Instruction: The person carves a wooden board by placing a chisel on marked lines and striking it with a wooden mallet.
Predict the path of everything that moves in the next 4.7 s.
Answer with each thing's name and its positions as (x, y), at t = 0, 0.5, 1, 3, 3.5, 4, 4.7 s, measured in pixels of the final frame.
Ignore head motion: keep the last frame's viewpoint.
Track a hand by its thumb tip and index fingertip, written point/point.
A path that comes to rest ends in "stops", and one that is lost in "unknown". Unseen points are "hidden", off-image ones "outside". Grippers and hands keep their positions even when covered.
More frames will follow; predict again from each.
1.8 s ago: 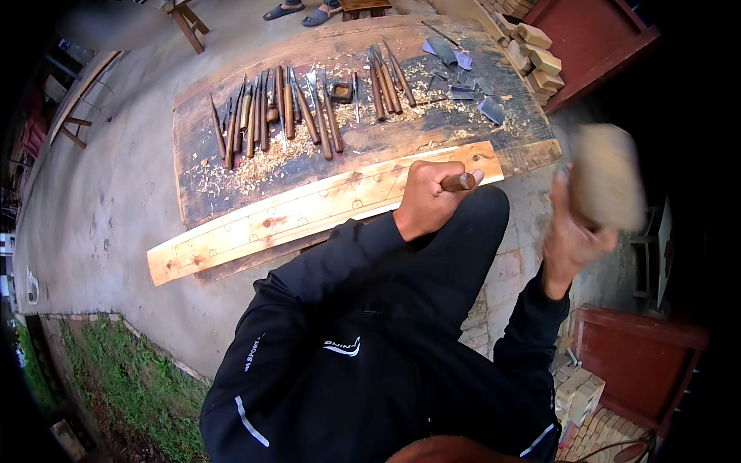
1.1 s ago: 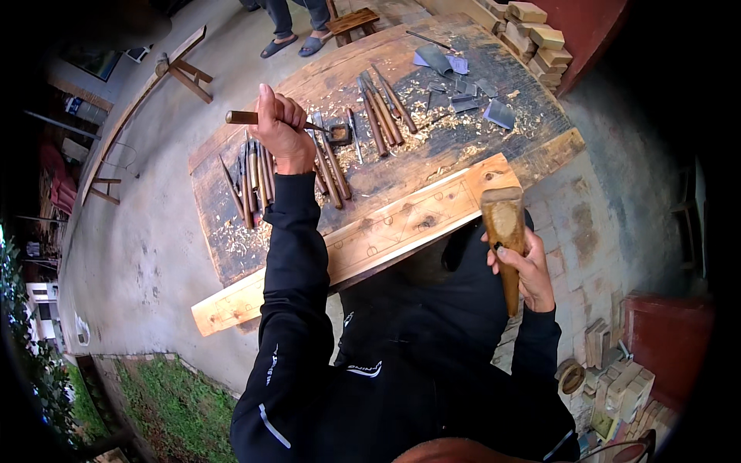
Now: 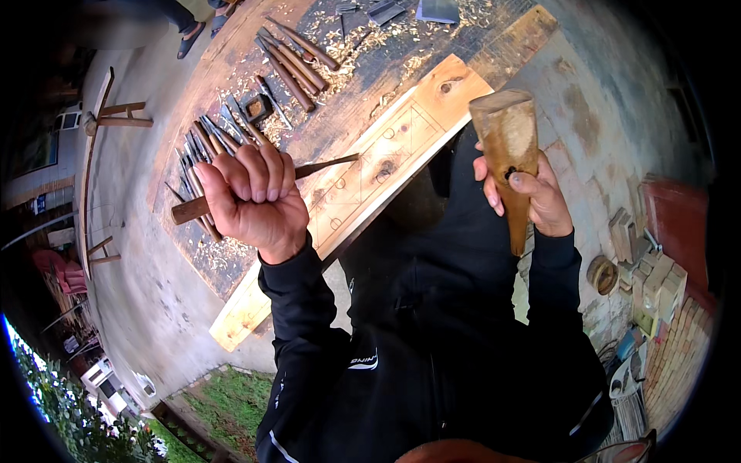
wood-handled chisel: (264, 185) (288, 191) (296, 188) (350, 154) (345, 151) (357, 146) (353, 138)
wooden mallet: (509, 156) (491, 162) (489, 162) (412, 113) (532, 56) (397, 112) (406, 95)
left hand: (192, 169)/(242, 198) (234, 161)/(273, 200) (253, 153)/(282, 197) (393, 116)/(370, 161) (374, 107)/(375, 152) (400, 127)/(395, 120) (393, 116)/(381, 150)
right hand: (513, 174)/(482, 145) (487, 189)/(473, 155) (489, 191)/(474, 156) (441, 83)/outside (429, 73)/outside (429, 107)/(332, 43) (435, 107)/outside

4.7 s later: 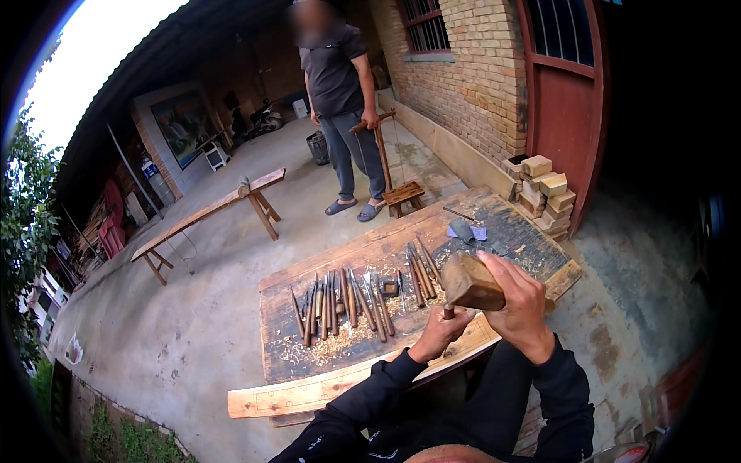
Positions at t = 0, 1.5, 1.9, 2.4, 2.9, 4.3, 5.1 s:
wood-handled chisel: (448, 316) (437, 326) (444, 328) (441, 326) (437, 331) (434, 340) (443, 325)
wooden mallet: (484, 285) (479, 303) (482, 301) (480, 297) (478, 307) (468, 314) (474, 293)
left hand: (470, 311)/(458, 326) (462, 324)/(457, 330) (462, 307)/(455, 318) (462, 310)/(456, 327) (457, 315)/(458, 323) (449, 322)/(446, 310) (462, 322)/(446, 336)
right hand: (490, 295)/(485, 253) (486, 299)/(478, 276) (482, 290)/(484, 265) (477, 294)/(479, 266) (477, 299)/(470, 276) (463, 303)/(462, 288) (475, 284)/(471, 259)

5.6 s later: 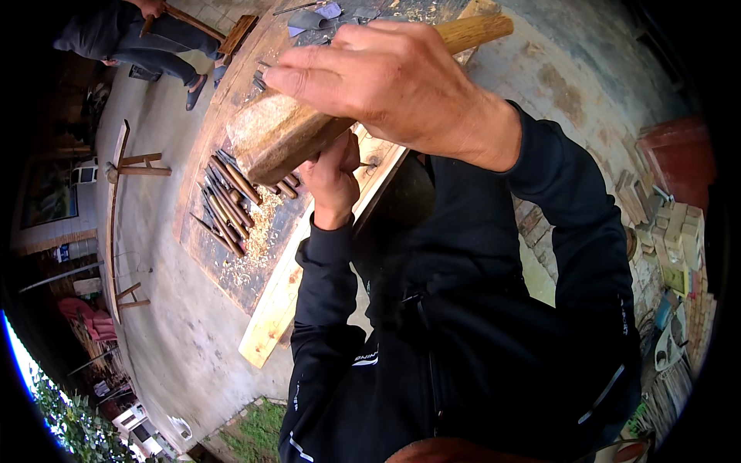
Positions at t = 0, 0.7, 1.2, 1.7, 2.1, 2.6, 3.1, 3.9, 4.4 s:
wood-handled chisel: (328, 160) (332, 150) (374, 150) (350, 148) (253, 156) (279, 138) (323, 107) (332, 109) (342, 89)
wooden mallet: (330, 110) (296, 27) (396, 80) (441, 55) (459, 130) (476, 103) (472, 91) stops
left hand: (336, 120)/(336, 144) (361, 125)/(358, 163) (405, 128)/(375, 163) (373, 127)/(359, 166) (273, 131)/(269, 139) (239, 135)/(255, 111) (259, 115)/(306, 90) (284, 110)/(331, 113) (350, 76)/(370, 101)
right hand: (324, 93)/(288, 73) (318, 58)/outside (420, 58)/(356, 18) (441, 91)/(429, 37) (454, 140)/(433, 118) (498, 101)/(444, 95) (497, 112)/(443, 103) (502, 113)/(438, 107) (493, 105)/(438, 107)

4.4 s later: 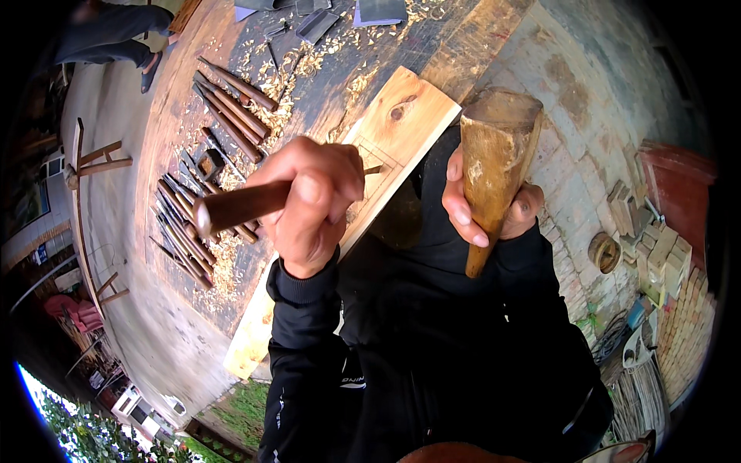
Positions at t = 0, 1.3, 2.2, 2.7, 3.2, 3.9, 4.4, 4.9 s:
wood-handled chisel: (289, 193) (278, 198) (279, 199) (284, 190) (313, 181) (316, 189) (351, 148) (321, 180)
wooden mallet: (496, 169) (492, 172) (490, 173) (489, 172) (486, 173) (485, 184) (484, 184) (472, 168)
left hand: (300, 185)/(338, 196) (235, 176)/(300, 197) (256, 174)/(308, 197) (293, 161)/(317, 197) (360, 141)/(361, 185) (350, 129)/(367, 179) (402, 111)/(395, 164) (364, 129)/(369, 172)
right hand: (522, 199)/(440, 168) (522, 204)/(438, 162) (520, 201)/(436, 162) (520, 203)/(438, 162) (519, 202)/(435, 162) (519, 212)/(429, 164) (514, 210)/(428, 167) (471, 214)/(432, 148)

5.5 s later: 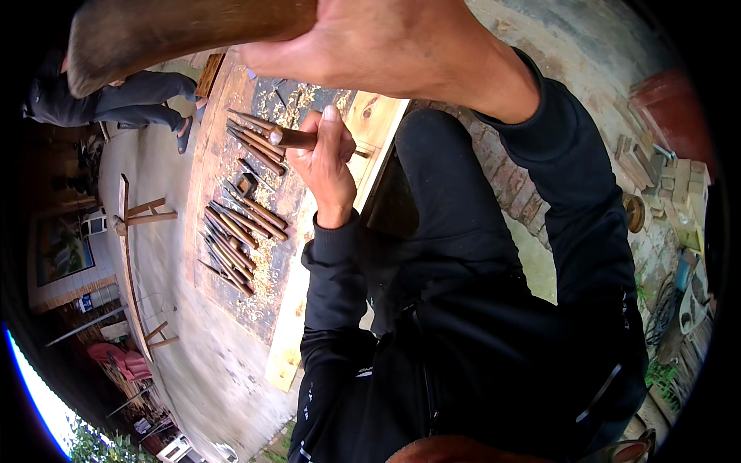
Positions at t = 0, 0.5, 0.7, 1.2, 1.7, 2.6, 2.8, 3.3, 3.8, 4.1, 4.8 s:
wood-handled chisel: (311, 142) (311, 142) (310, 147) (318, 156) (312, 159) (322, 148) (305, 139) (319, 131) (305, 116) (318, 121) (306, 129)
wooden mallet: (237, 20) (204, 50) (203, 17) (303, 112) (231, 29) (297, 110) (270, 84) (304, 79) (294, 83) (287, 86) (278, 75)
left hand: (327, 108)/(335, 141) (328, 112)/(338, 139) (325, 114)/(333, 146) (328, 126)/(331, 144) (323, 126)/(338, 149) (324, 128)/(331, 129) (325, 114)/(328, 144) (344, 107)/(345, 130) (309, 79)/(330, 117) (339, 91)/(340, 124) (313, 86)/(326, 125)
right hand: (278, 45)/outside (238, 36)/outside unknown

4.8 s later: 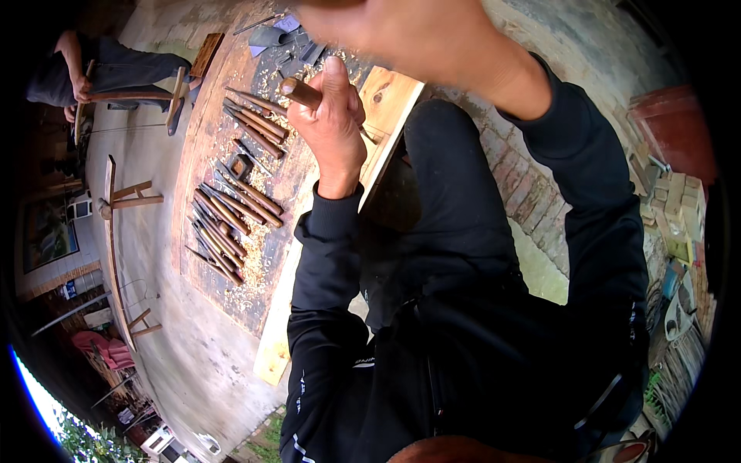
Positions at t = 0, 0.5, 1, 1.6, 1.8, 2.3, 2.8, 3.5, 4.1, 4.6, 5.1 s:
wood-handled chisel: (321, 106) (324, 106) (341, 116) (387, 120) (383, 122) (397, 132) (387, 136) (317, 142) (331, 132) (335, 136) (324, 144)
wooden mallet: (315, 35) (309, 25) (352, 73) outside (386, 73) (549, 2) (406, 87) (322, 78) (287, 73) (335, 94) (335, 88)
left hand: (333, 62)/(342, 104) (335, 60)/(342, 106) (353, 76)/(363, 102) (410, 87)/(392, 128) (405, 95)/(402, 109) (411, 80)/(403, 127) (398, 96)/(393, 122) (327, 100)/(343, 108) (345, 93)/(365, 122) (353, 97)/(350, 104) (350, 106)/(355, 115)
right hand: (309, 9)/outside outside (364, 47)/(319, 14) (470, 21)/outside (444, 52)/(388, 2) (481, 23)/outside (428, 60)/(357, 23) (349, 45)/(279, 12) (323, 27)/outside (338, 64)/(306, 36) (359, 64)/(321, 24)

